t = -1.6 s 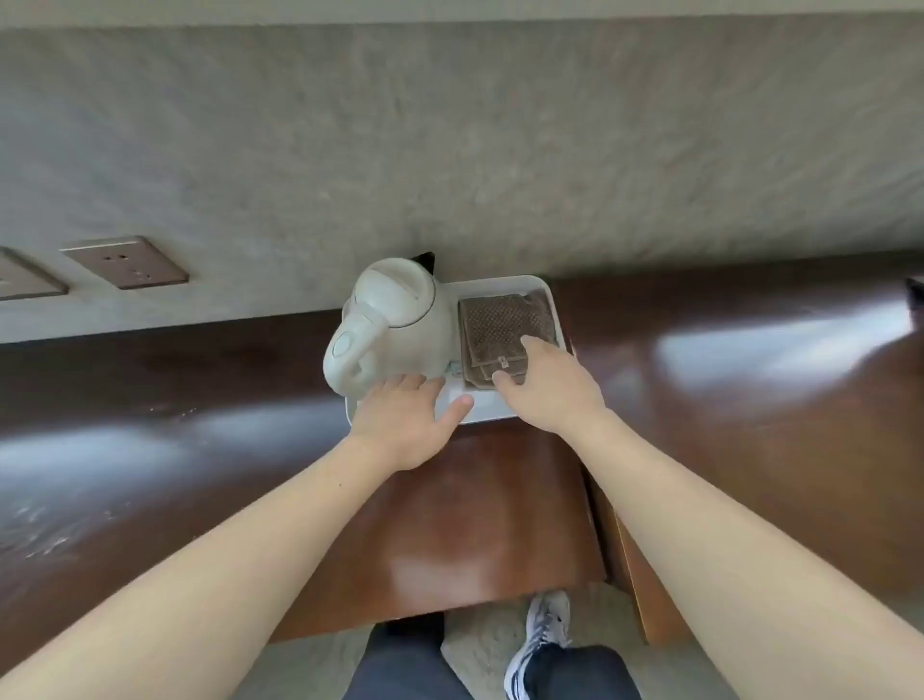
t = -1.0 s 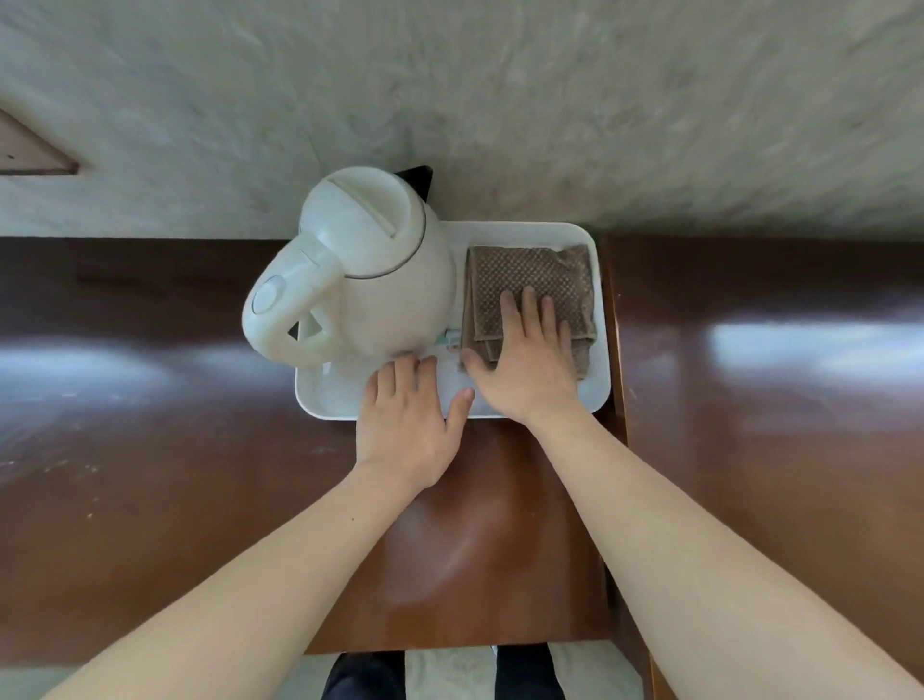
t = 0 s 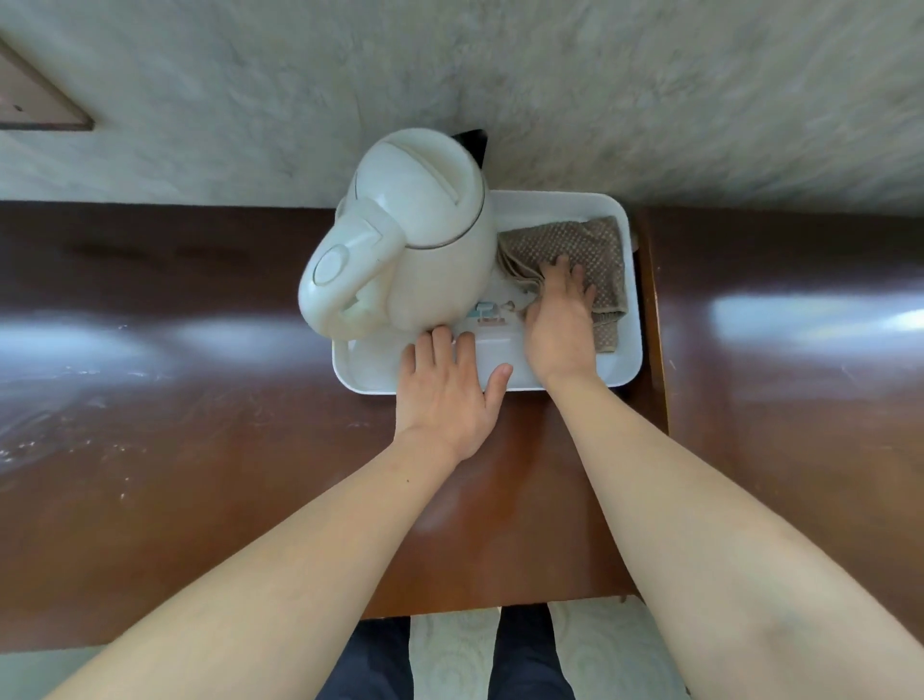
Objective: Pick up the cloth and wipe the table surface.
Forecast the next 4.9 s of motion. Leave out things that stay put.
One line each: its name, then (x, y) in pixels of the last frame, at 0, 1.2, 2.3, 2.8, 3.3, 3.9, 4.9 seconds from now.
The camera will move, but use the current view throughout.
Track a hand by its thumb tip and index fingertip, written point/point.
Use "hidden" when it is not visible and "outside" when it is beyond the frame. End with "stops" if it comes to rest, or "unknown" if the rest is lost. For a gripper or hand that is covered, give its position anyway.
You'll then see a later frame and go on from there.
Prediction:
brown textured cloth: (572, 268) (233, 675) outside (201, 260) outside (12, 323) (30, 331)
left hand: (499, 361)/(459, 343) (286, 650)/(246, 534) outside outside outside outside outside
right hand: (547, 301)/(550, 262) (289, 552)/(255, 534) (25, 337)/(36, 343) (286, 191)/(294, 205) outside/(97, 297) (50, 281)/(70, 297) (15, 310)/(48, 271)

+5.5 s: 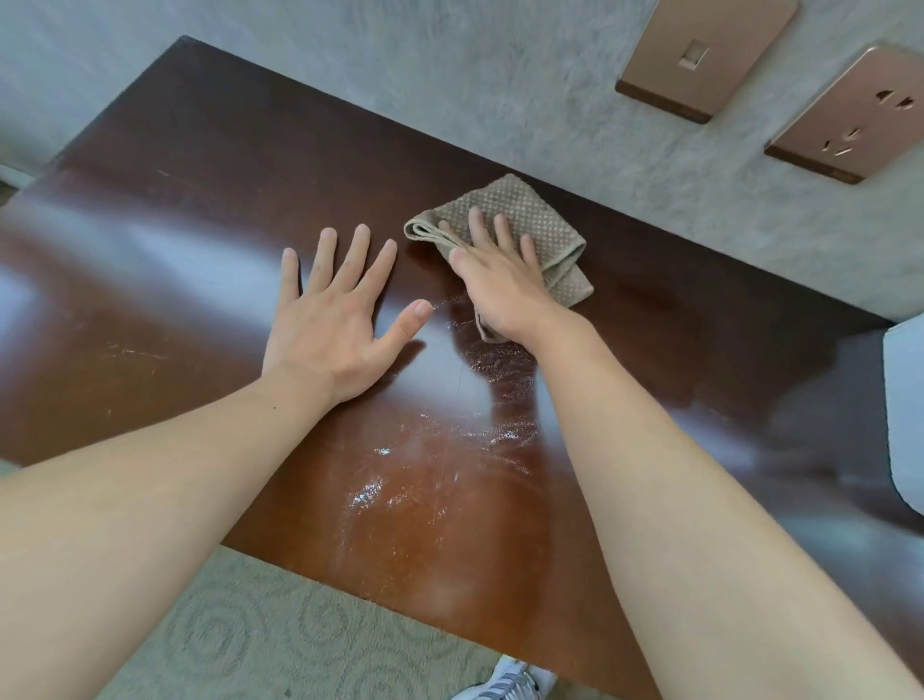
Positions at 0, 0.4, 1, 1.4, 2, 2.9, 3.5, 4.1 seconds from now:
brown textured cloth: (505, 248) (501, 207) (494, 297) (504, 426) (500, 272) (462, 325) (455, 364) (398, 266)
left hand: (421, 299)/(389, 238) (419, 299)/(387, 236) (415, 296)/(384, 236) (412, 292)/(381, 235) (407, 287)/(376, 234) (347, 294)/(338, 243) (314, 412)/(276, 329) (308, 401)/(276, 323)
right hand: (459, 250)/(447, 219) (473, 217)/(463, 180) (465, 322)/(429, 277) (461, 477)/(434, 411) (449, 279)/(473, 223) (410, 337)/(426, 274) (391, 378)/(417, 309) (337, 284)/(364, 224)

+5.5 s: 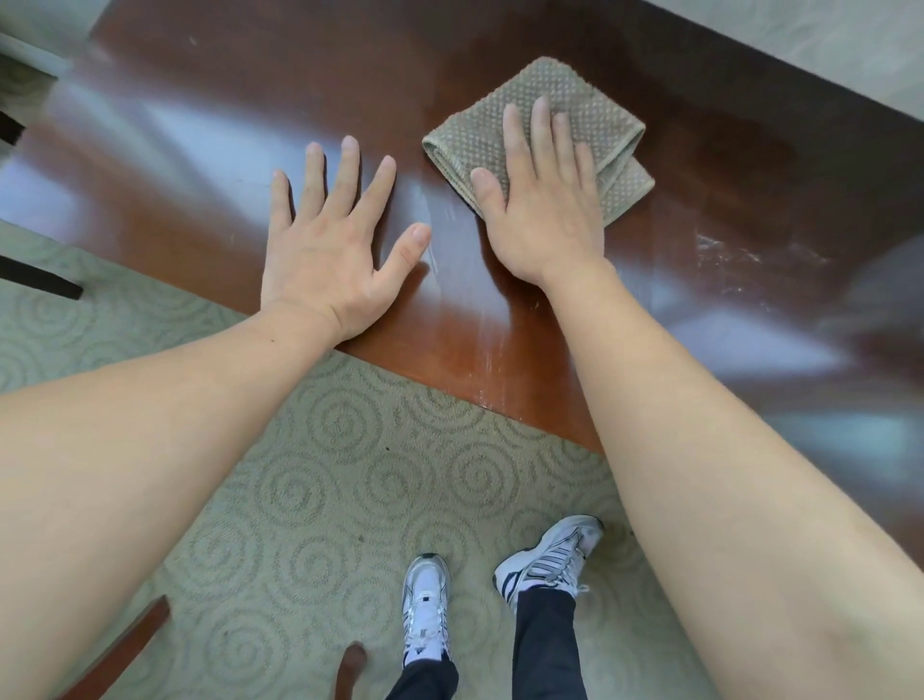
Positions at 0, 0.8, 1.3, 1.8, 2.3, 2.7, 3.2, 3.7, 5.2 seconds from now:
brown textured cloth: (539, 152) (520, 200) (548, 172) (638, 311) (728, 196) (736, 150) (730, 290) (779, 336) (680, 136)
left hand: (419, 224)/(383, 159) (418, 226)/(384, 160) (415, 220)/(386, 162) (582, 284)/(568, 211) (623, 253)/(599, 187) (622, 250)/(598, 192) (631, 241)/(605, 188) (616, 253)/(597, 195) (613, 258)/(586, 194)
right hand: (487, 169)/(521, 109) (454, 225)/(480, 167) (479, 201)/(512, 142) (578, 331)/(607, 271) (673, 201)/(723, 147) (682, 94)/(742, 56) (658, 256)/(737, 213) (709, 296)/(792, 258) (625, 107)/(665, 62)

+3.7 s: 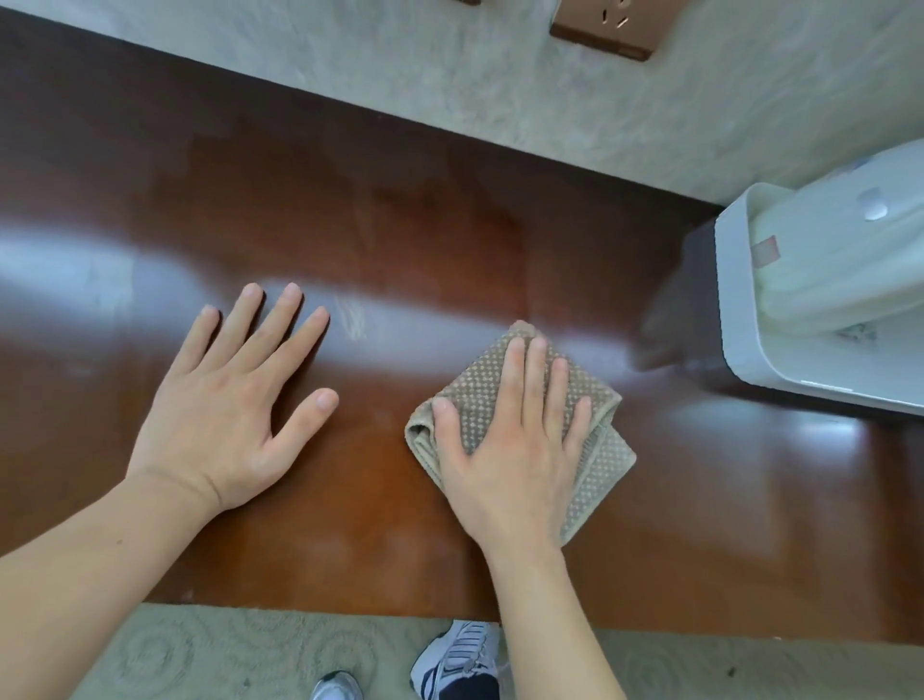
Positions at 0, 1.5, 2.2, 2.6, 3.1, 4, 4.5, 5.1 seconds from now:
brown textured cloth: (523, 430) (401, 234) (391, 216) (458, 426) (467, 378) (494, 301) (480, 411) (406, 230)
left hand: (328, 384)/(317, 313) (331, 387)/(308, 312) (322, 377)/(297, 301) (316, 385)/(301, 345) (319, 384)/(303, 314) stops
right hand: (447, 402)/(524, 343) (331, 216)/(370, 164) (316, 208)/(364, 155) (389, 433)/(437, 364) (398, 378)/(448, 312) (434, 309)/(469, 249) (410, 435)/(449, 355) (341, 263)/(359, 187)

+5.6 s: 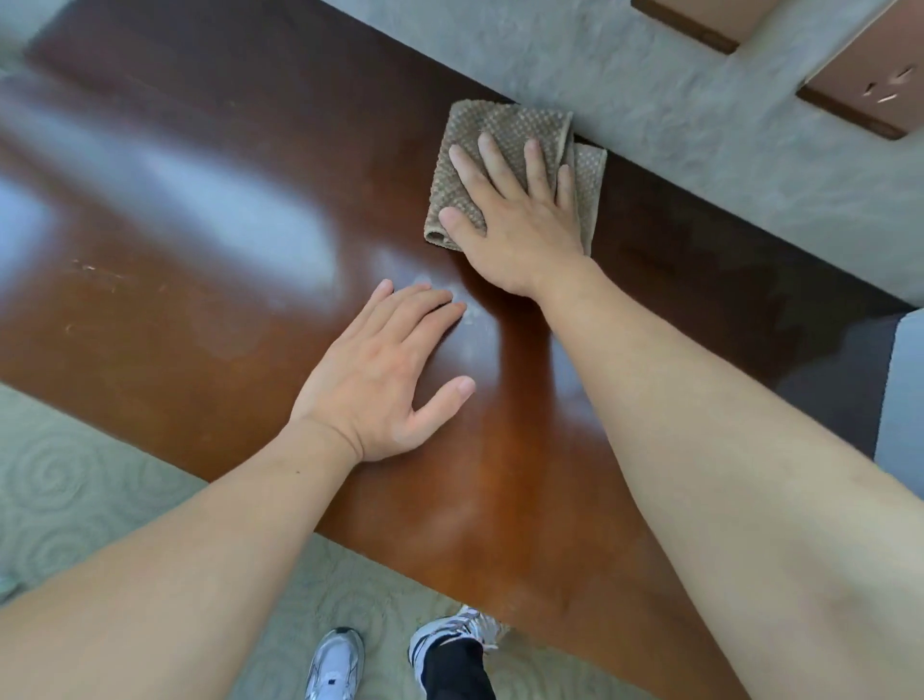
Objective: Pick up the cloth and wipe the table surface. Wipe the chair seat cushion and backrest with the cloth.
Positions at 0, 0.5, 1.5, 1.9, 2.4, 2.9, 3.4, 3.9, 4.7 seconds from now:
brown textured cloth: (515, 180) (473, 467) (384, 141) (361, 267) (435, 482) (671, 371) (706, 302) (603, 502) outside
left hand: (467, 374)/(452, 307) (349, 355)/(363, 301) (233, 331)/(213, 264) (214, 326)/(209, 264) (270, 392)/(261, 311) (554, 417)/(513, 327) (548, 411)/(512, 327) (554, 456)/(510, 385) outside
right hand: (450, 209)/(461, 150) (396, 487)/(424, 407) (314, 150)/(344, 94) (291, 291)/(321, 221) (371, 510)/(397, 432) (619, 381)/(645, 323) (651, 314)/(676, 258) (541, 529)/(561, 450) unknown

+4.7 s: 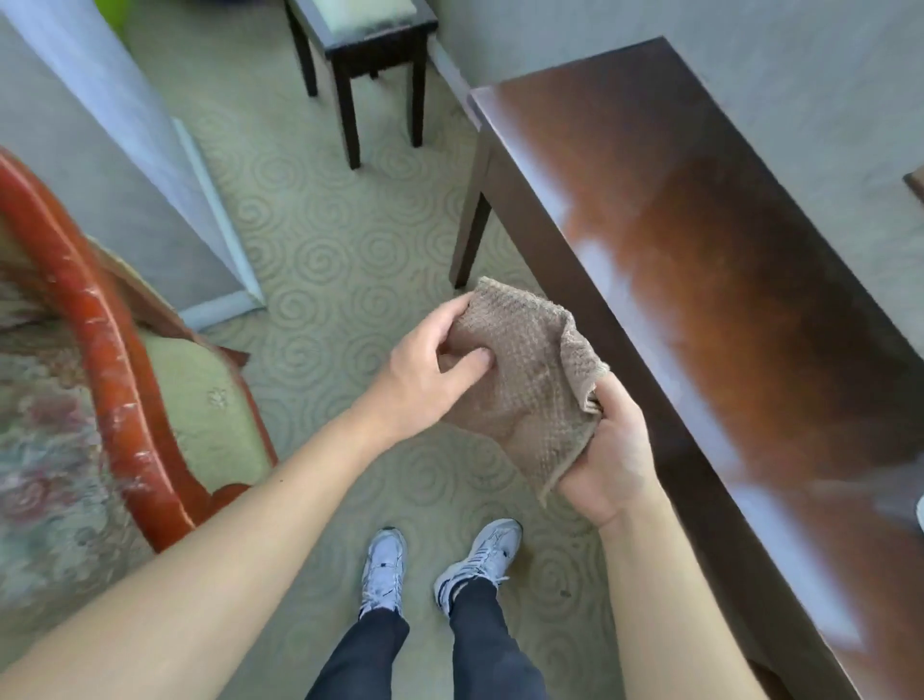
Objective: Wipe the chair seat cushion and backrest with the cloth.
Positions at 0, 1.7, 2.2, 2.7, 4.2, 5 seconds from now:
brown textured cloth: (523, 382) outside outside (41, 418) outside (46, 450)
left hand: (489, 354)/(482, 296) outside outside outside outside outside
right hand: (557, 357)/(503, 350) outside unknown

